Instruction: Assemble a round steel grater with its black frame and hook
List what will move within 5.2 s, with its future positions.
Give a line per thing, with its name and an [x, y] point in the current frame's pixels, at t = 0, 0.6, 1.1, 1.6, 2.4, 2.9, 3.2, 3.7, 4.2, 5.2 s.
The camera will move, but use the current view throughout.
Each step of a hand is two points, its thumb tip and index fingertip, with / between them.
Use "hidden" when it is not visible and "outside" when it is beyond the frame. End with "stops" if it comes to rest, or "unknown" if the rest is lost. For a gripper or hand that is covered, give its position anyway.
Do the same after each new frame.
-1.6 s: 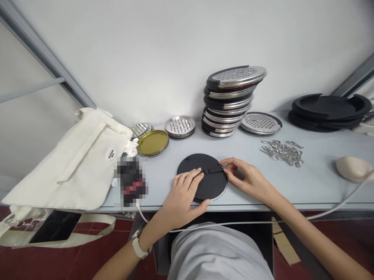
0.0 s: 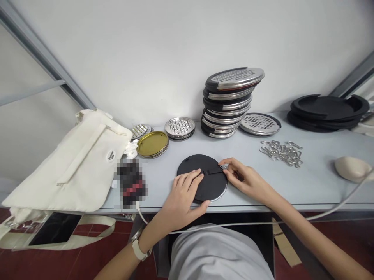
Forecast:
right hand: [225, 172]/[219, 166] [225, 172]/[219, 166] [225, 170]/[220, 164] [226, 168]/[219, 166] [225, 171]/[220, 167] [225, 171]/[219, 166] [224, 171]/[219, 166] [227, 167]/[224, 165] [226, 168]/[226, 171] [225, 167]/[221, 166]

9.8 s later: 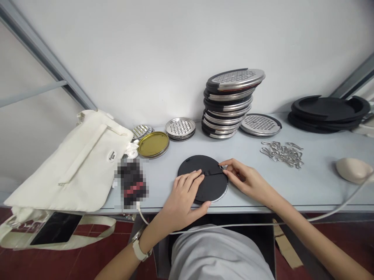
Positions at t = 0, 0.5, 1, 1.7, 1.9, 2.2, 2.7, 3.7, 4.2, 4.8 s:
right hand: [225, 171]/[220, 167] [225, 172]/[220, 167] [225, 172]/[220, 167] [226, 172]/[220, 167] [226, 173]/[221, 167] [225, 173]/[221, 168] [227, 169]/[226, 168] [226, 168]/[227, 172] [224, 167]/[224, 171] [225, 170]/[221, 167]

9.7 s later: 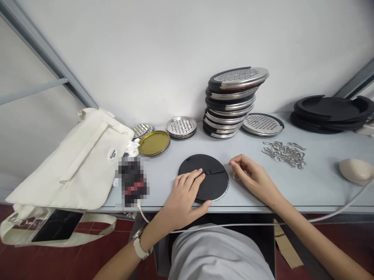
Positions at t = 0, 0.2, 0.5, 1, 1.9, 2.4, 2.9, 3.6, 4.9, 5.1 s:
small metal hook: [233, 170] [229, 167] [228, 168] [229, 169] [225, 166] stops
right hand: [233, 163]/[231, 168] [230, 165]/[229, 170] [229, 165]/[231, 171] [230, 165]/[231, 171] [228, 168]/[222, 165] [226, 171]/[223, 168] [227, 172]/[222, 168] [226, 172]/[222, 166] stops

